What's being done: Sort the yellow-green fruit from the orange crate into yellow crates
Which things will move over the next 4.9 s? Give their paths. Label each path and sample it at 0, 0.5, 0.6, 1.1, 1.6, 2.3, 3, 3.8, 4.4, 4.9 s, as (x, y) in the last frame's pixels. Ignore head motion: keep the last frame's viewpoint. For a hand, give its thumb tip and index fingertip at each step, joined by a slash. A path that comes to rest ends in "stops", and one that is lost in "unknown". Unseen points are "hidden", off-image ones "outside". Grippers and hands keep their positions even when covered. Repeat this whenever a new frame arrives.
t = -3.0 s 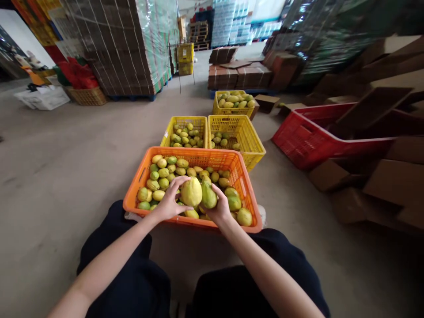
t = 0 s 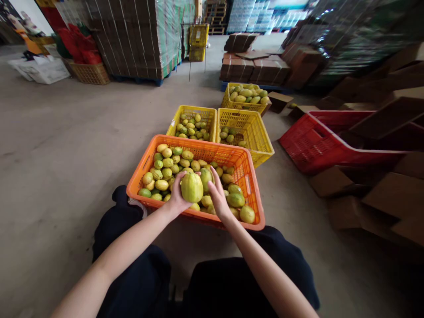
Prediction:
yellow-green fruit: (191, 187) (188, 197) (190, 198) (203, 184) (203, 184) (204, 184) (211, 183) (208, 186) (211, 192) (216, 193)
green oval fruit: (206, 179) (193, 175) (186, 176) (184, 182) (183, 182) (186, 181) (187, 180) (186, 176) (183, 184) (184, 185)
left hand: (187, 170)/(197, 172) (181, 167)/(194, 169) (177, 164)/(189, 164) (181, 167)/(188, 179) (180, 164)/(187, 174) (182, 166)/(187, 169) (182, 168)/(191, 169) (181, 166)/(190, 162) (184, 166)/(189, 174) (185, 167)/(189, 176)
right hand: (207, 182)/(206, 168) (179, 211)/(187, 184) (183, 211)/(190, 186) (194, 191)/(207, 173) (194, 191)/(207, 174) (210, 182)/(205, 176) (217, 172)/(207, 175) (216, 172)/(205, 177) (220, 182)/(208, 183) (226, 184)/(212, 182)

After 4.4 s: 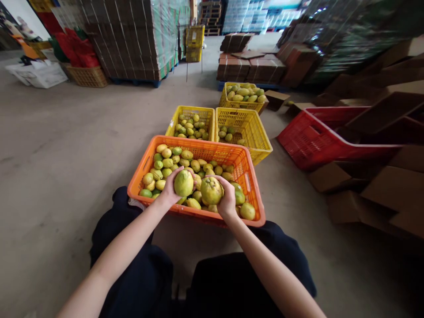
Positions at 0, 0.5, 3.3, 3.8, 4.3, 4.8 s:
yellow-green fruit: (211, 190) (215, 191) (197, 288) (208, 187) (206, 190) (212, 187)
left hand: (184, 165)/(188, 172) (185, 166)/(189, 174) (180, 168)/(186, 164) (179, 168)/(186, 163) (179, 169)/(187, 166) (181, 170)/(187, 171)
right hand: (220, 179)/(208, 181) (225, 181)/(212, 180) (182, 233)/(175, 220) (204, 194)/(198, 183) (201, 194)/(197, 184) (218, 177)/(211, 174)

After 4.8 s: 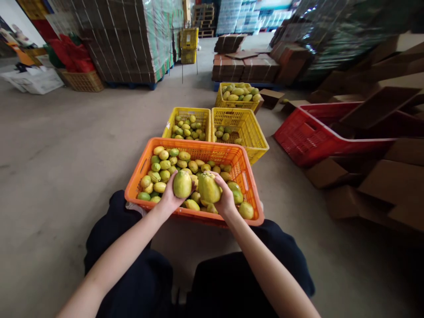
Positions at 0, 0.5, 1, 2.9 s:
yellow-green fruit: (208, 188) (210, 190) (212, 188) (233, 149)
green oval fruit: (182, 185) (182, 187) (183, 187) (158, 189)
left hand: (177, 172)/(184, 173) (180, 173)/(186, 173) (180, 173)/(187, 173) (164, 199)/(165, 195)
right hand: (214, 177)/(207, 174) (214, 176)/(205, 176) (218, 175)/(208, 174) (243, 140)/(237, 143)

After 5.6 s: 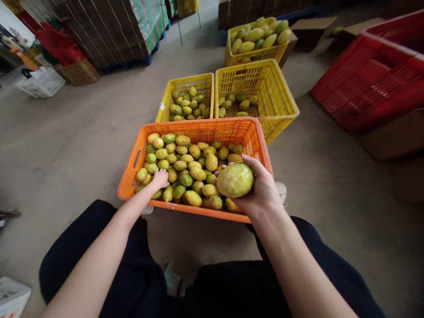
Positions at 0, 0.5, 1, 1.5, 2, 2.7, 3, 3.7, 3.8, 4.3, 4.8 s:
pale green fruit: (235, 180) (239, 182) (222, 175) (206, 179) (187, 196) (191, 193) (194, 189) (194, 191) (191, 196) (189, 205) (196, 189)
bumpy yellow fruit: hidden hidden (167, 165) (159, 181) (153, 195) (153, 197) (158, 185) (151, 196) (147, 204) (146, 215) (157, 181)
right hand: (240, 154)/(237, 160) (244, 155)/(244, 161) (230, 156)/(224, 157) (209, 159)/(202, 164) (186, 177)/(182, 183) (192, 173)/(181, 180) (195, 170)/(185, 175) (195, 171)/(184, 176) (192, 175)/(181, 183) (189, 183)/(177, 194) (198, 170)/(186, 175)

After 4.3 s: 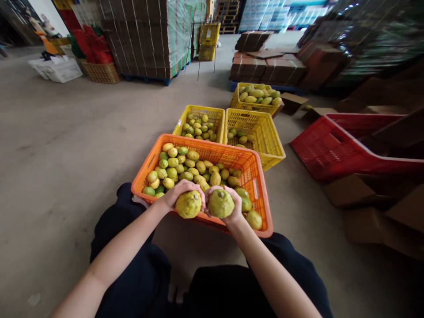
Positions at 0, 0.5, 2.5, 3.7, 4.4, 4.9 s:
pale green fruit: (221, 203) (224, 193) (198, 178) (188, 174) (180, 185) (181, 181)
bumpy yellow fruit: (189, 204) (186, 181) (188, 198) (218, 180) (214, 196) (219, 188)
left hand: (200, 187)/(204, 203) (183, 166)/(188, 171) (187, 177)/(192, 174) (183, 163)/(193, 157) (176, 172)/(184, 164) (177, 168)/(183, 159)
right hand: (222, 187)/(210, 194) (228, 179)/(217, 181) (179, 209)/(187, 184) (226, 170)/(214, 169) (225, 186)/(215, 180) (229, 175)/(220, 170)

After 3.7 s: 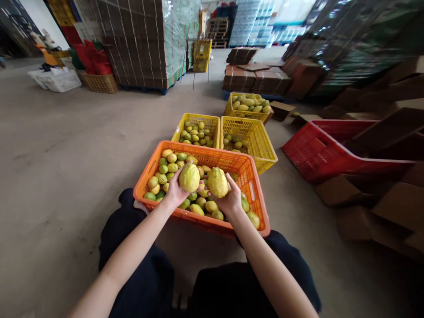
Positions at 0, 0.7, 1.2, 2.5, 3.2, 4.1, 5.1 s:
pale green fruit: (189, 178) (182, 188) (183, 184) (178, 164) (199, 199) hidden hidden
bumpy yellow fruit: (217, 182) (214, 197) (218, 190) hidden hidden hidden hidden
oblong yellow fruit: hidden hidden hidden hidden hidden (204, 189) (268, 177)
left hand: (184, 167)/(193, 162) (179, 176)/(186, 168) (179, 171)/(184, 163) (171, 158)/(175, 150) (198, 189)/(202, 185) (196, 183)/(198, 180) (273, 158)/(274, 150)
right hand: (224, 173)/(213, 172) (224, 187)/(214, 183) (227, 177)/(218, 173) (212, 146)/(209, 148) (241, 176)/(238, 174) (306, 179)/(311, 176) (277, 164)/(267, 163)

